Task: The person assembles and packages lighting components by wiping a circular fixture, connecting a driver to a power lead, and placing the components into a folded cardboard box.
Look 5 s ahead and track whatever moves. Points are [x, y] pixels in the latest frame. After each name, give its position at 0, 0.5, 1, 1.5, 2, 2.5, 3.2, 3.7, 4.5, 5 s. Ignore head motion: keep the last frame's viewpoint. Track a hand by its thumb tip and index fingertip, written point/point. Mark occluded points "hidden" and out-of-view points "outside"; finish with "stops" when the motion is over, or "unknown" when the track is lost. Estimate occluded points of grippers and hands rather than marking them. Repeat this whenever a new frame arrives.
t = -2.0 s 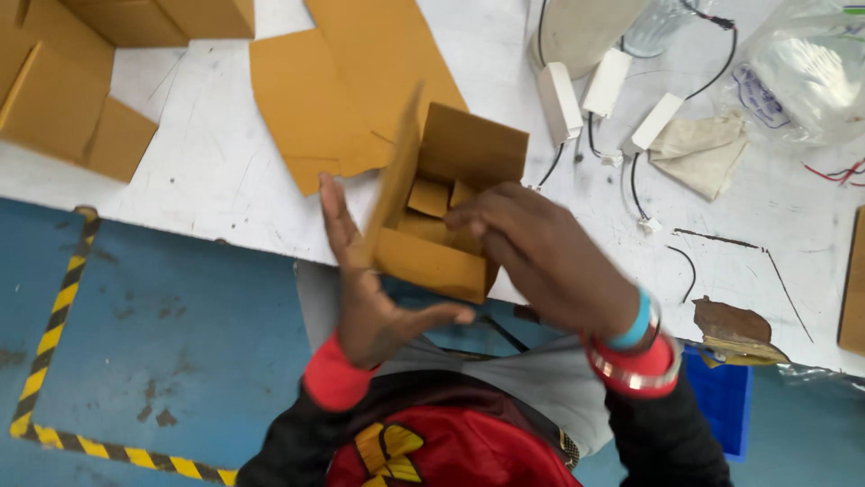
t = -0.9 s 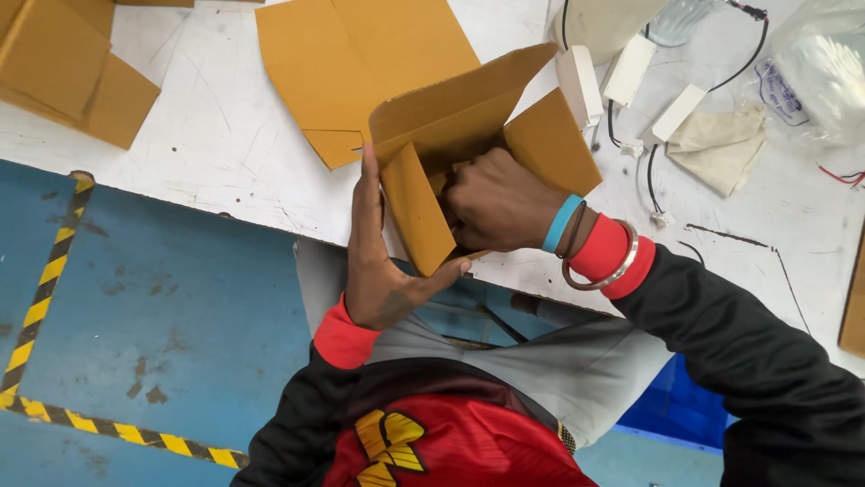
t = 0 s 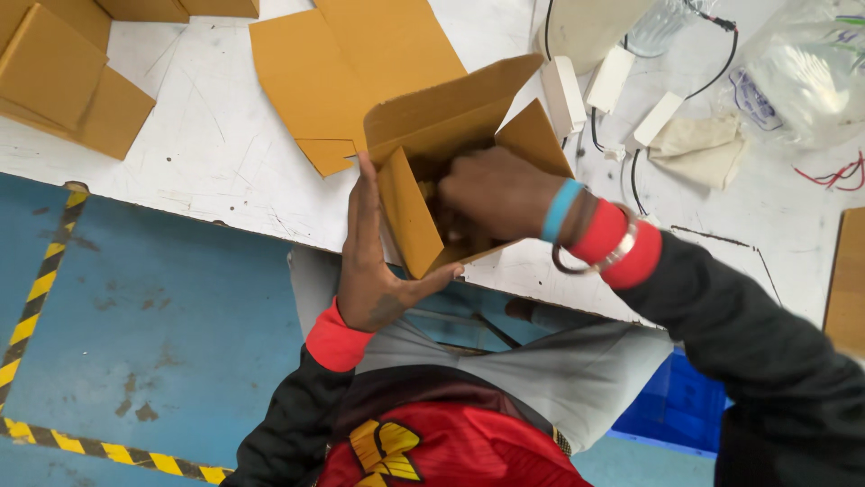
brown cardboard box: [459, 173] [450, 198] [502, 209] [475, 198] [465, 178] [461, 172] [472, 176] [482, 159] [495, 142] [495, 142]
white plastic bottle: [588, 27] [588, 27] [588, 27] [588, 27] outside outside outside stops
round light fixture in plastic wrap: [661, 23] [661, 23] [661, 23] [661, 23] [661, 23] [661, 23] [720, 2] outside [509, 168] [494, 196]
white driver with cable: [658, 119] [658, 119] [658, 119] [658, 119] [658, 119] [658, 119] [658, 119] [721, 143] [389, 308] [456, 168]
left hand: [459, 268]/[357, 156] [468, 278]/[397, 210] [462, 288]/[407, 198] [458, 271]/[403, 172] [445, 265]/[380, 156] [445, 261]/[378, 151] [452, 259]/[393, 145] [447, 246]/[391, 155] [428, 333]/[389, 266] [486, 184]/[471, 121]
right hand: [463, 234]/[459, 227] [484, 214]/[464, 193] [501, 248]/[504, 246] [632, 52]/[676, 23] [860, 65]/outside [821, 188]/outside [673, 42]/outside [834, 19]/outside [480, 183]/[511, 82] [526, 117]/[520, 82]

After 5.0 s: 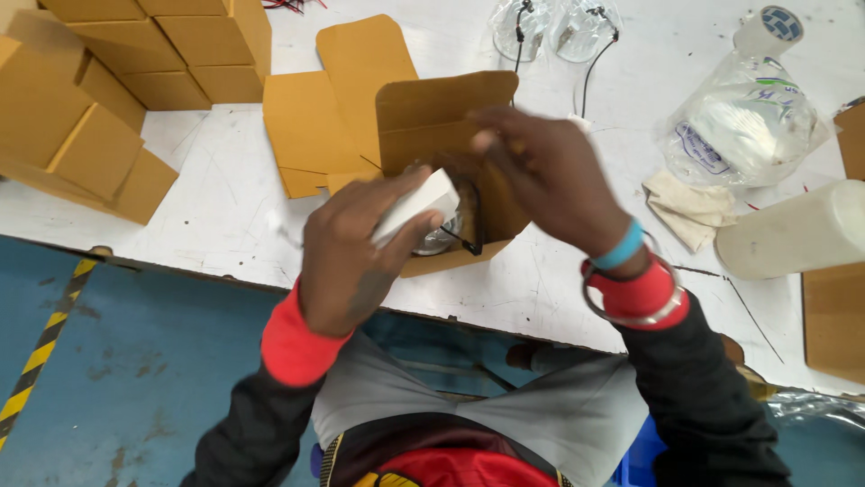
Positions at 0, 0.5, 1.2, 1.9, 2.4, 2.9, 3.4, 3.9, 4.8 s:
brown cardboard box: [446, 183] [446, 183] [446, 183] [446, 183] [446, 183] [446, 183] [446, 183] [435, 171] [455, 205]
white driver with cable: [416, 210] [458, 226] [521, 159] [416, 195] [397, 197] [399, 191] [419, 182] [419, 182] hidden
left hand: [440, 219]/[423, 171] [427, 201]/[435, 173] [418, 179]/[427, 176] [461, 258]/[443, 249] [362, 170]/[322, 137] [371, 168]/[348, 151] [375, 208]/[386, 193] [392, 211]/[374, 182] [443, 275]/[419, 221]
right hand: [470, 166]/[463, 140] [481, 234]/[476, 197] [545, 174]/[556, 146] [455, 207]/[446, 194] [428, 222]/[391, 217] [413, 181]/[394, 159] [426, 222]/[422, 217] [404, 245]/[401, 232] [491, 233]/[482, 215]

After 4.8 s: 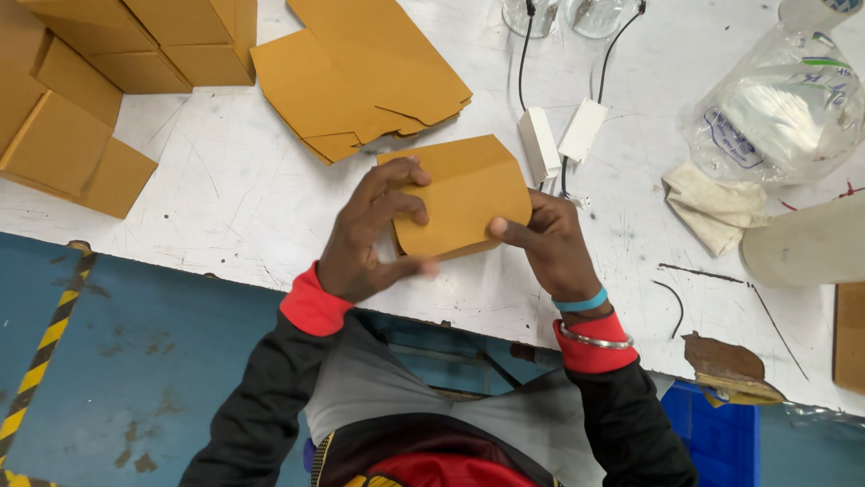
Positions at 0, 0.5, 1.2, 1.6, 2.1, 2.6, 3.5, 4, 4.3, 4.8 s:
brown cardboard box: [457, 198] [453, 197] [443, 206] [431, 212] [151, 248] [172, 220] stops
brown cardboard box blank: [358, 74] [358, 74] [358, 74] [358, 74] [358, 74] [365, 71] [411, 52] [483, 274] [480, 332] [575, 319]
left hand: [442, 270]/[418, 213] [440, 263]/[443, 211] [438, 276]/[446, 241] [435, 277]/[425, 216] [242, 269]/[151, 238] [319, 144]/[318, 106] [299, 103]/[288, 91] [392, 336]/[456, 275] [444, 322]/[473, 247] [456, 285]/[388, 113]
right hand: [495, 226]/[487, 205] [486, 236]/[530, 189] [479, 251]/[499, 227] [475, 264]/[485, 231] [445, 296]/[453, 273] [444, 299]/[450, 281] [550, 276]/[642, 206] [685, 196]/[709, 137] [610, 224]/[652, 168] [686, 278]/[666, 179]

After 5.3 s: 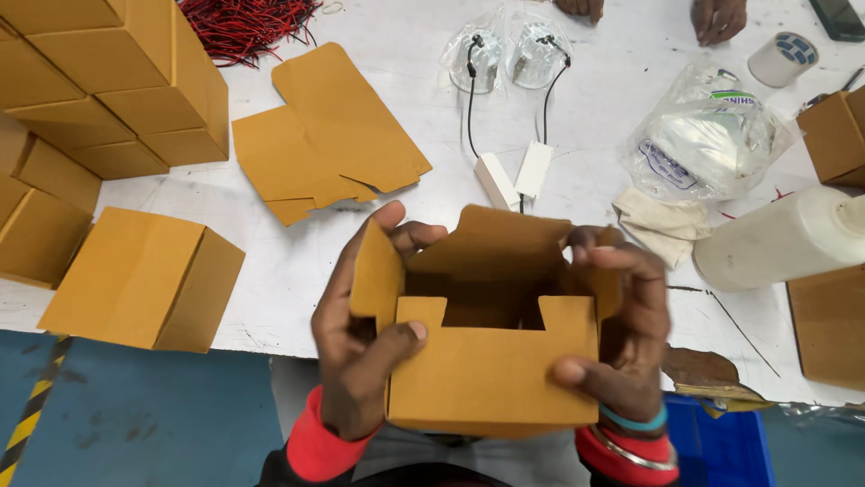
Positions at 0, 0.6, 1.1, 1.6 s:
brown cardboard box blank: [489, 325] [437, 277] [464, 266] [467, 282]
left hand: [417, 323]/[392, 209] [391, 291]/[355, 224] [433, 282]/[419, 219] [453, 299]/[435, 268]
right hand: [564, 350]/[604, 246] [499, 263]/[520, 202] [506, 270]/[495, 244] [488, 286]/[489, 245]

